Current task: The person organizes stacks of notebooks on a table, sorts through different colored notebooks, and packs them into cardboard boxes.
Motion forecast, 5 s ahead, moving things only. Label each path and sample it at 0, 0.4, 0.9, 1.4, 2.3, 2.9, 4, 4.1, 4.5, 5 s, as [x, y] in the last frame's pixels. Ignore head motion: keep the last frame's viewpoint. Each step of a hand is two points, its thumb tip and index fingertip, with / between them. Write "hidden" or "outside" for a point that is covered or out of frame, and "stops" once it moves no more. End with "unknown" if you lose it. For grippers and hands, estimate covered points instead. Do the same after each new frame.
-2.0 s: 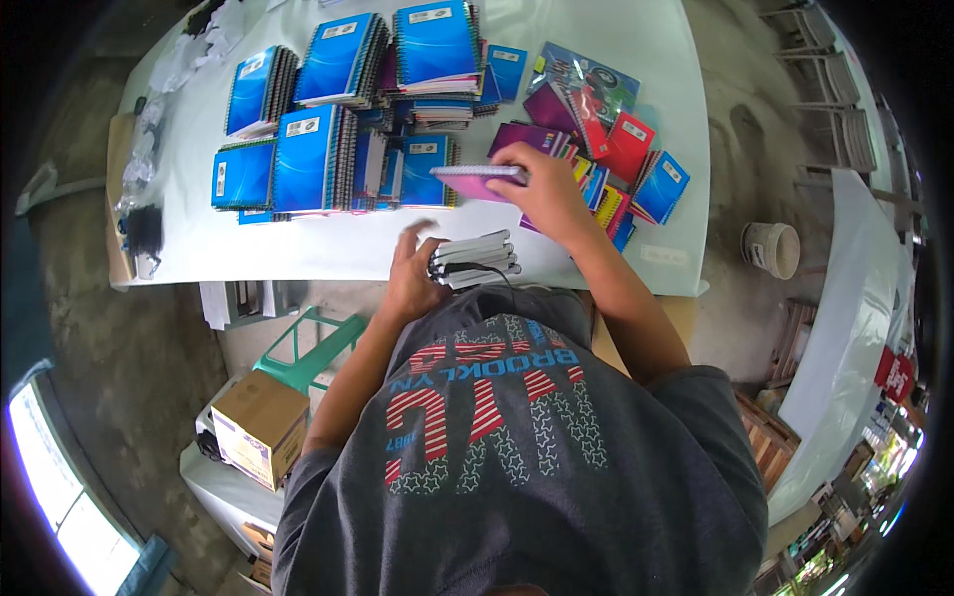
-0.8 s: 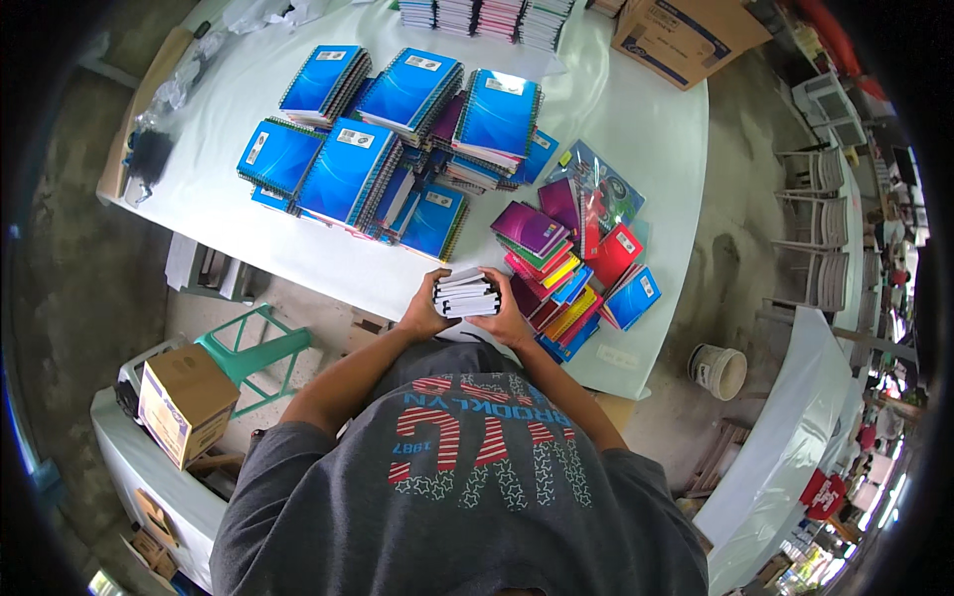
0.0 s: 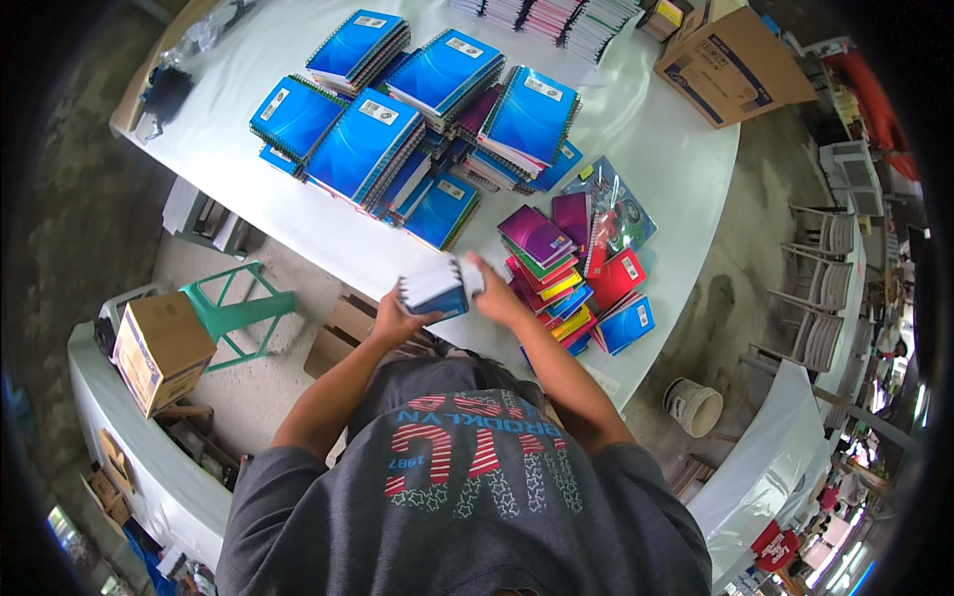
blue-topped stack of small notebooks: [435, 289] [381, 294] [370, 290] [432, 259] [463, 226] stops
short stack of small blue notebooks: [441, 210] [444, 210] [440, 209] [473, 225] [445, 257] stops
bundle of small multicolored notebooks: [538, 240] [538, 240] [538, 240] [538, 240] [538, 240] [544, 253] [537, 294] [500, 315] [461, 326] [472, 307]
left hand: [437, 315]/[420, 285] [392, 319]/[384, 298] [381, 315]/[378, 298] [435, 274]/[436, 267] [456, 235]/[438, 255] [521, 296]/[556, 251] [513, 318]/[521, 263] [477, 333]/[482, 279] [452, 346]/[443, 280] [453, 325]/[459, 275]
right hand: [468, 291]/[472, 257] [442, 213]/[459, 212] [440, 211]/[452, 209] [467, 239]/[472, 228] [494, 246]/[491, 249] [572, 284]/[575, 280] [525, 309]/[559, 247] [493, 335]/[514, 287] [450, 342]/[482, 299] [459, 326]/[485, 292]

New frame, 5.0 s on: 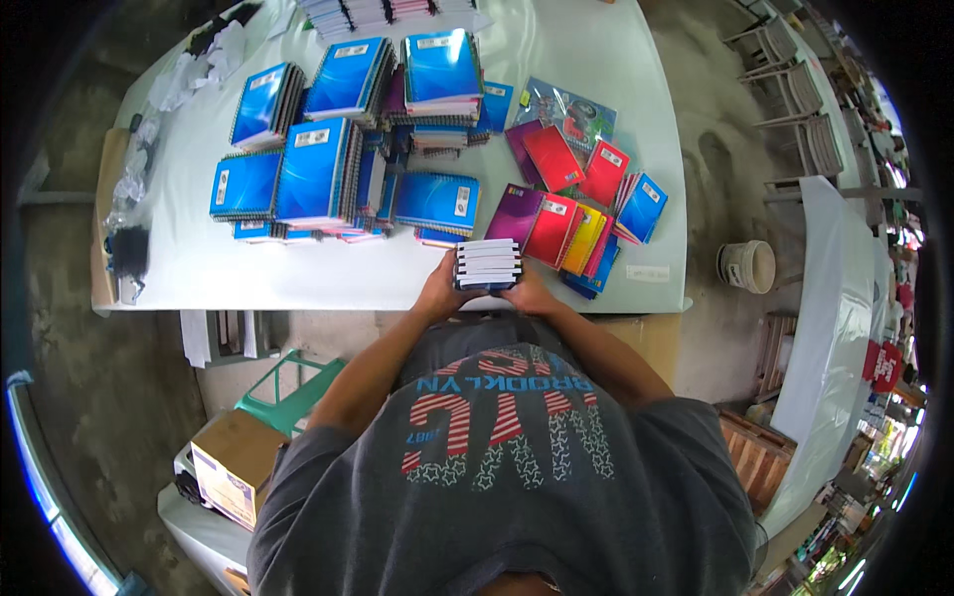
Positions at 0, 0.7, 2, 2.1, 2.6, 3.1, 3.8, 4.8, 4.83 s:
bundle of small multicolored notebooks: [487, 264] [420, 241] [432, 189] stops
left hand: [483, 293]/[462, 246] [421, 245]/[407, 222] [442, 161]/[423, 152] [422, 143]/[386, 138] [466, 95]/[408, 40] [460, 108]/[403, 48] [461, 105]/[412, 48] [453, 82]/[374, 76] [456, 83]/[381, 73]
right hand: [490, 292]/[495, 249] [468, 225]/[449, 230] [458, 123]/[455, 140] [458, 122]/[453, 137] [457, 127]/[450, 130] [462, 127]/[455, 126] [478, 96]/[475, 101] [470, 54]/[449, 59] [472, 53]/[449, 58]

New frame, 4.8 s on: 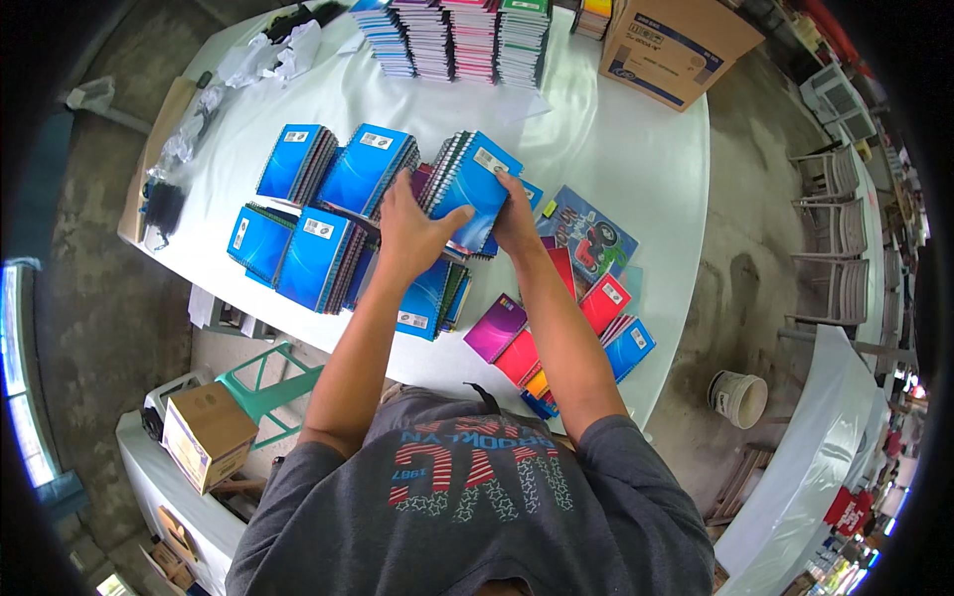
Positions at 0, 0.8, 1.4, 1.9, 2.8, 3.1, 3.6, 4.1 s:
blue-topped stack of large spiral notebooks: [471, 191] [387, 294] [405, 337] [422, 322] [469, 387] [460, 377] [462, 376] [453, 376]
single small blue notebook: [531, 195] [531, 195] [517, 204] [589, 180] [625, 350] stops
left hand: [465, 212]/[403, 174] [373, 320]/[381, 292] [397, 357]/[396, 326] [401, 343]/[430, 326] [454, 409]/[442, 360] [456, 395]/[443, 349] [455, 391]/[446, 353] [448, 394]/[432, 362]
right hand: [499, 172]/[479, 166] [531, 172]/[527, 168] [521, 188]/[536, 177] [599, 200]/[607, 191] [468, 411]/[476, 356] [468, 391]/[474, 353] stops

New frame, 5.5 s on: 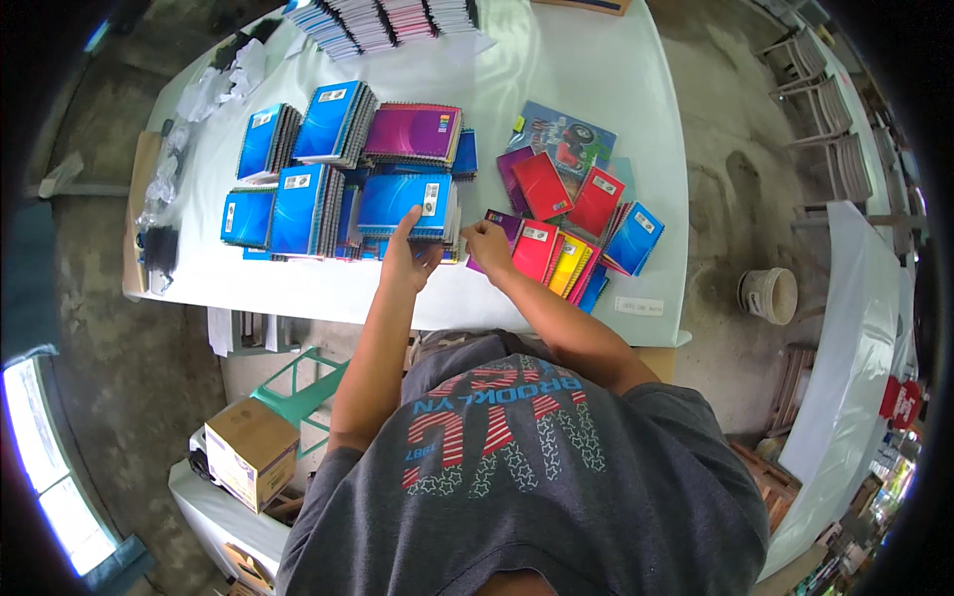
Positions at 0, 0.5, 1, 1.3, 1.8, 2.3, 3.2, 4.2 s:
notebook stack with purple and blue covers: [413, 133] [413, 133] [413, 133] [413, 133] [413, 133] [459, 117] [577, 137] [578, 146]
stack of dark blue spiral notebooks: [464, 153] [464, 153] [461, 160] [464, 159] [462, 159] [490, 115] [604, 144] [606, 155]
left hand: [412, 208]/[420, 221] [400, 241]/[414, 251] [419, 141]/[400, 117] [408, 136]/[391, 121] [509, 201]/[512, 201] [509, 234]/[511, 233] [419, 158]/[436, 135] [434, 161]/[441, 158]
right hand: [461, 229]/[465, 236] [474, 158]/[484, 154] [458, 159]/[455, 156] [459, 155]/[457, 154] [459, 156]/[455, 155] [508, 156]/[503, 147] [607, 186]/[600, 174] [614, 192]/[601, 184]

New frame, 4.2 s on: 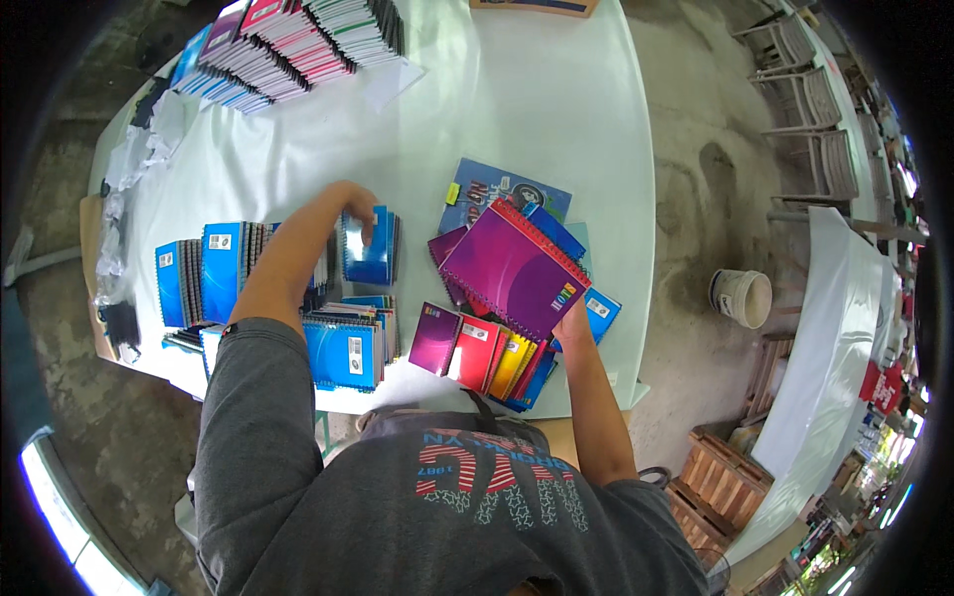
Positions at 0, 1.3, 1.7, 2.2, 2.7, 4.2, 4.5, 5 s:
notebook stack with purple and blue covers: [514, 270] [520, 263] [514, 256] [461, 222] [344, 187] [355, 183] [337, 188] [344, 182]
stack of dark blue spiral notebooks: [556, 234] [564, 230] [556, 223] [502, 191] [387, 215] [375, 230] [370, 232] [379, 234]
pile of pocket-size blue notebooks: [370, 246] [379, 201] [383, 202] [385, 228] stops
left hand: [362, 243]/[371, 229] [374, 208]/[360, 198] [380, 217]/[374, 208] [351, 97]/[363, 116] [345, 169]/[330, 129] [336, 161]/[291, 140] [318, 221]/[321, 219] [330, 218]/[350, 199]
right hand: [565, 273]/[551, 260] [570, 272]/[551, 259] [564, 264]/[547, 251] [518, 236]/[506, 222] [414, 184]/[408, 180] [408, 202]/[437, 156] [399, 201]/[434, 167] [400, 201]/[434, 170]

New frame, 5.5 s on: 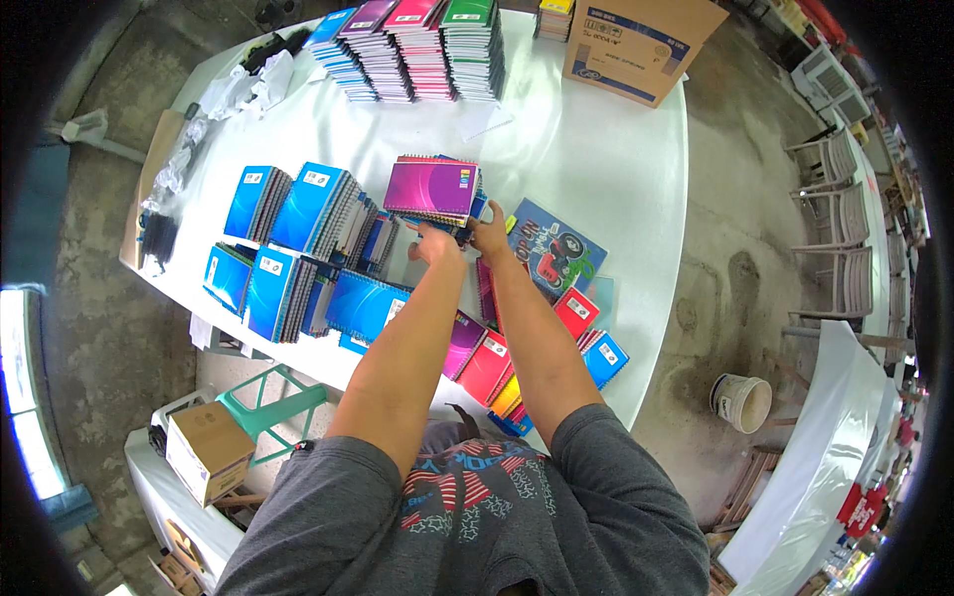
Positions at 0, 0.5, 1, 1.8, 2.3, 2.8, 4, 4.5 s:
notebook stack with purple and blue covers: [432, 188] [433, 187] [428, 185] [416, 200] [403, 321] [425, 402] [437, 168] [438, 182]
stack of dark blue spiral notebooks: [465, 219] [421, 230] stops
left hand: [418, 221]/[415, 251] [410, 219]/[411, 241] [407, 195]/[393, 216] [349, 210]/[381, 211] [400, 363]/[379, 283] [420, 420]/[412, 379] [439, 163]/[439, 192] [388, 227]/[402, 249]
right hand: [461, 220]/[487, 201] [485, 205]/[493, 204] [458, 180]/[469, 195] [448, 253]/[478, 203] [433, 414]/[489, 311] [440, 419]/[437, 382] [454, 179]/[467, 193] [455, 194]/[474, 213]

